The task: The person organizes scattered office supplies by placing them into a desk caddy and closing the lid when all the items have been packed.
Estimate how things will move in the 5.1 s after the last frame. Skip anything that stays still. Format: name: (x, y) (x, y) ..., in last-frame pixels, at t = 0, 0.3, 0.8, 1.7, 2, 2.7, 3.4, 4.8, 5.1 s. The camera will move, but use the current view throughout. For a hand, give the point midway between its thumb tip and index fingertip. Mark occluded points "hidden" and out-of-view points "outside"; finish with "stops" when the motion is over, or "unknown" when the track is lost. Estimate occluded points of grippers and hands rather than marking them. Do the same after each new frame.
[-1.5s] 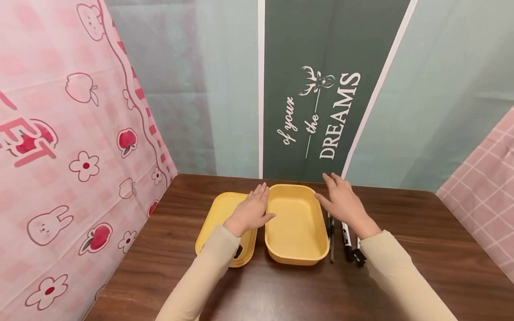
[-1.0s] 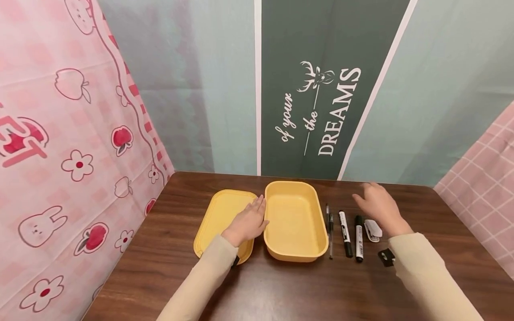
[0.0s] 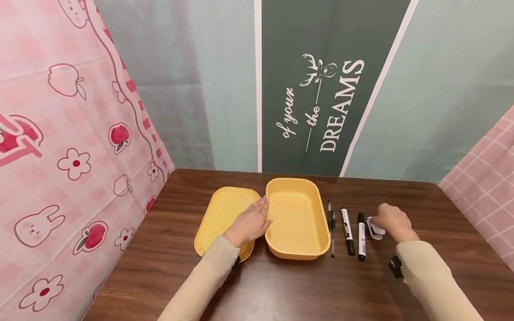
small white stapler: (376, 228) (375, 228) (374, 228) (366, 215) (359, 210) (339, 206) (316, 201) (281, 209) (278, 212)
right hand: (385, 225) (382, 227) (382, 226) (377, 212) (370, 206) (351, 203) (325, 197) (283, 203) (280, 203)

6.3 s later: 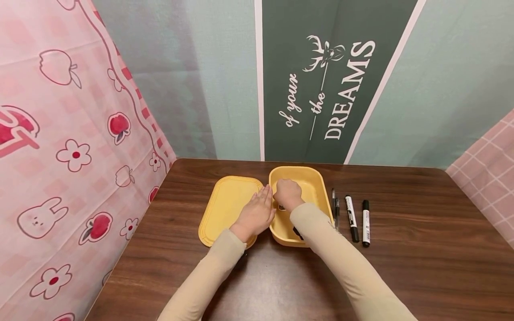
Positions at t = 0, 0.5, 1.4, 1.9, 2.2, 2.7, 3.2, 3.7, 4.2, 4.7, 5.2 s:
right hand: (284, 196) (284, 196) (292, 188) (307, 181) (317, 179) (334, 179) (355, 182) (369, 187) (373, 194) (374, 201) (373, 207)

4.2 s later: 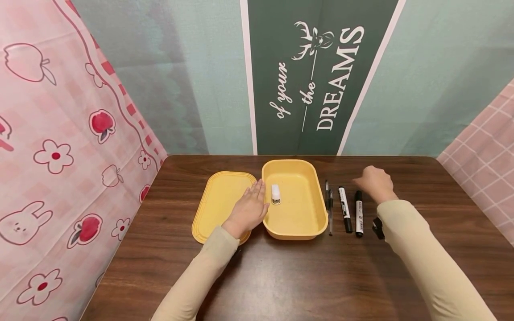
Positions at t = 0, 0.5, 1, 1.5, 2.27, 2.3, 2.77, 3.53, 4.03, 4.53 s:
white marker with black cap: (359, 214) (359, 214) (359, 214) (357, 214) (356, 216) (356, 216) (356, 213) (354, 208) (345, 202) (335, 198)
right hand: (366, 185) (367, 192) (366, 198) (364, 200) (365, 201) (365, 202) (365, 198) (363, 191) (356, 185) (345, 181)

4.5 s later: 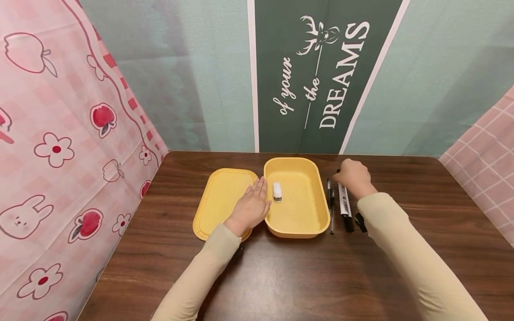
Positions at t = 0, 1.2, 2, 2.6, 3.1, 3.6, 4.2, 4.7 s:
white marker with black cap: (341, 194) (316, 192) (299, 194) (289, 194) (287, 199) stops
right hand: (349, 178) (320, 176) (301, 177) (294, 179) (291, 183) stops

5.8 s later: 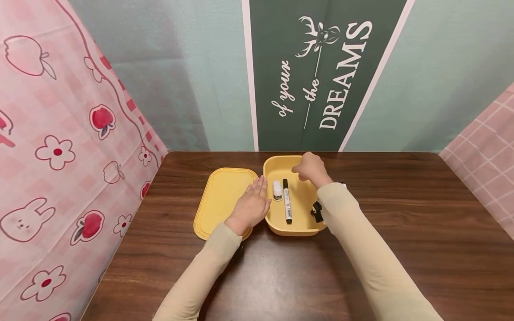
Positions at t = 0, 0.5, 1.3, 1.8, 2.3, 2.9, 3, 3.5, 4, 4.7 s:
right hand: (306, 171) (319, 170) (340, 172) (350, 178) (358, 182) (357, 192) (356, 194) (354, 196) stops

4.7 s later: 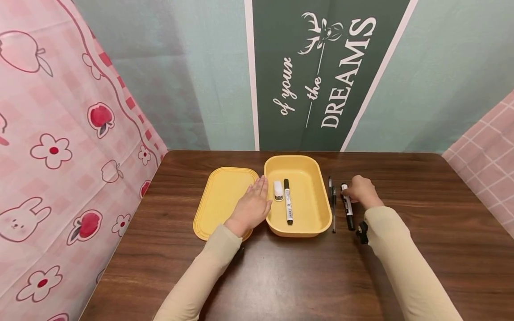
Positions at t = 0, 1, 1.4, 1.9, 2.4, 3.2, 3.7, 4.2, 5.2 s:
white marker with black cap: (348, 207) (349, 207) (349, 203) (348, 199) (345, 198) (322, 195) (312, 199) (307, 203) (301, 211)
right hand: (355, 195) (355, 196) (357, 191) (355, 186) (351, 182) (328, 178) (316, 183) (312, 187) (306, 193)

